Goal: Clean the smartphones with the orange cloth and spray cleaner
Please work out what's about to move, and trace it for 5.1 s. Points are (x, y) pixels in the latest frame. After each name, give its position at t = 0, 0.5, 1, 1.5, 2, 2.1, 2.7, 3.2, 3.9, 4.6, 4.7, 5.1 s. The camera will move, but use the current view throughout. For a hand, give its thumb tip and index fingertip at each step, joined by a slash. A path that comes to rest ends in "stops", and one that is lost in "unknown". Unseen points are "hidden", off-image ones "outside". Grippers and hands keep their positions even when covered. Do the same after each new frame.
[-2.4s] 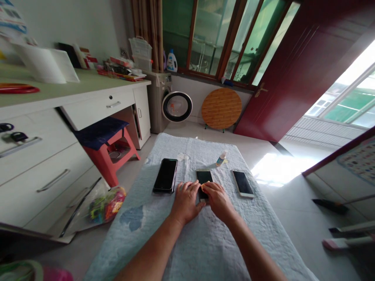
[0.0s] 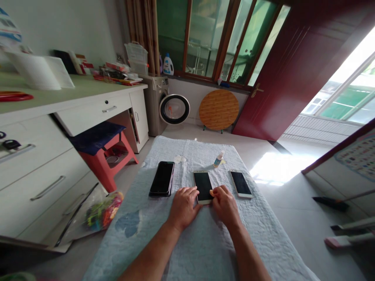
white-backed smartphone: (203, 187) (204, 188) (202, 185) (197, 183) (201, 185) (202, 187) (202, 192) stops
orange cloth: (213, 193) (217, 197) (217, 196) (211, 198) (207, 188) (205, 190) (205, 187) (203, 189) (204, 190) (204, 202) (205, 197) (203, 197)
left hand: (202, 204)/(201, 194) (205, 205)/(200, 192) (207, 203)/(201, 192) (195, 199)/(197, 181) (199, 200)/(198, 186) (198, 201)/(197, 187) (206, 215)/(199, 192) (205, 210)/(199, 192) stops
right hand: (217, 197)/(212, 197) (215, 193)/(214, 194) (217, 191)/(217, 189) (210, 193)/(206, 188) (210, 191)/(207, 191) (210, 193)/(205, 191) (208, 188)/(203, 188) (207, 190)/(201, 189) (206, 191)/(201, 194) (206, 200)/(203, 204) (208, 198)/(203, 201) (207, 199)/(201, 200)

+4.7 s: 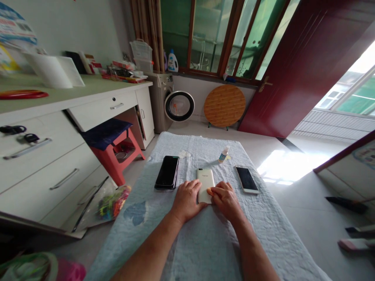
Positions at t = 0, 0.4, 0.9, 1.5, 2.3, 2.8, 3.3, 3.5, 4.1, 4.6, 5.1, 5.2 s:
orange cloth: (210, 191) (208, 191) (206, 201) (204, 205) (219, 202) (224, 191) (216, 193) (216, 189) (211, 169) (216, 199) (212, 174) (211, 171)
left hand: (207, 204)/(204, 185) (207, 205)/(203, 186) (207, 203)/(203, 186) (198, 192)/(203, 185) (206, 204)/(203, 185) (207, 205)/(203, 185) (209, 205)/(202, 184) stops
right hand: (212, 193)/(208, 195) (212, 193)/(206, 194) (209, 201)/(202, 204) (201, 206)/(200, 204) (222, 204)/(216, 203) (222, 186)/(221, 187) (215, 194)/(213, 194) (216, 189)/(214, 191) (212, 169)/(211, 172) (216, 196)/(216, 203) (212, 174)/(212, 177) (212, 172)/(211, 174)

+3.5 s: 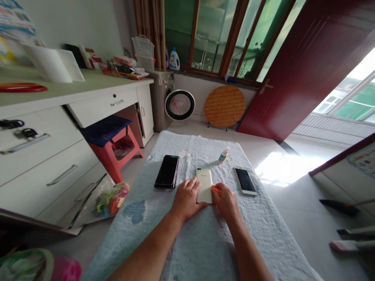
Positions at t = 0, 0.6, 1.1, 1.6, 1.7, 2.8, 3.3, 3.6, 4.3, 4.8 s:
orange cloth: (216, 190) (211, 169) (215, 199) (211, 175) (211, 172) (203, 166) (200, 166) (195, 167) (195, 175) (195, 173)
right hand: (215, 190)/(213, 191) (211, 170)/(211, 173) (215, 197)/(215, 203) (212, 175)/(211, 177) (212, 172)/(211, 175) (206, 168)/(202, 168) (204, 167)/(199, 168) (197, 168)/(193, 170) (193, 175)/(194, 178) (193, 173)/(193, 176)

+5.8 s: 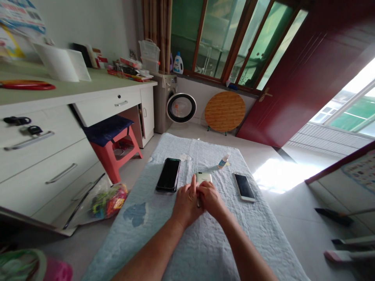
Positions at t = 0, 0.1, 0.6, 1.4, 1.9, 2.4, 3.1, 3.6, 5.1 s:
orange cloth: (199, 190) (199, 189) (200, 175) (212, 183) (206, 190) (207, 186) (208, 175) (203, 186) (209, 208)
left hand: (202, 205)/(194, 175) (204, 205)/(195, 175) (207, 207)/(200, 179) (206, 207)/(203, 187) (207, 207)/(202, 187) (207, 206)/(203, 186) (206, 207)/(202, 186) (206, 207)/(202, 184) (198, 197)/(203, 187)
right hand: (198, 192)/(194, 197) (200, 188)/(196, 192) (202, 175)/(198, 178) (214, 185)/(209, 185) (209, 191)/(204, 192) (210, 188)/(205, 189) (210, 175)/(207, 178) (204, 186)/(200, 189) (213, 208)/(210, 209)

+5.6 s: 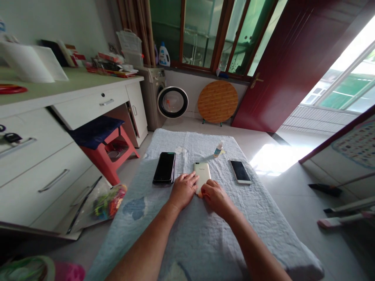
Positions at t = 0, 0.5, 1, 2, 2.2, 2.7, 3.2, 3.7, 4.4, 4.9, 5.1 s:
orange cloth: (201, 194) (203, 170) (200, 165) (207, 175) (206, 178) (203, 171) (201, 161) (198, 161) (208, 165) (201, 183) (204, 182)
left hand: (196, 185)/(199, 177) (196, 186)/(200, 176) (194, 186)/(195, 170) (202, 191)/(198, 175) (203, 196)/(198, 175) stops
right hand: (204, 193)/(201, 197) (207, 170)/(203, 173) (202, 166)/(199, 170) (210, 178)/(204, 177) (208, 179)/(203, 180) (204, 175)/(199, 176) (203, 163)/(199, 163) (199, 162)/(195, 163) (208, 168)/(205, 170) (204, 186)/(197, 188) (202, 178)/(197, 177)

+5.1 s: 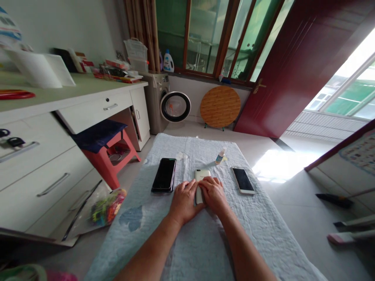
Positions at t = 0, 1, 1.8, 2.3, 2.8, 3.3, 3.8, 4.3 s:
white-backed smartphone: (203, 186) (204, 187) (204, 187) (203, 186) (204, 185) (207, 179) (203, 182) (202, 182)
orange cloth: (205, 192) (218, 185) (220, 185) (226, 188) stops
left hand: (204, 204)/(200, 183) (204, 206)/(200, 184) (203, 202)/(198, 183) (196, 191)/(200, 187) (198, 193)/(202, 189) (203, 199)/(210, 188) (197, 185)/(201, 178) (196, 183)/(198, 179)
right hand: (203, 187)/(197, 185) (219, 184)/(218, 185) (221, 186)/(217, 182) (211, 189)/(208, 190) (211, 189)/(210, 180) (213, 186)/(211, 177) (206, 190)/(204, 180) (201, 192)/(207, 181)

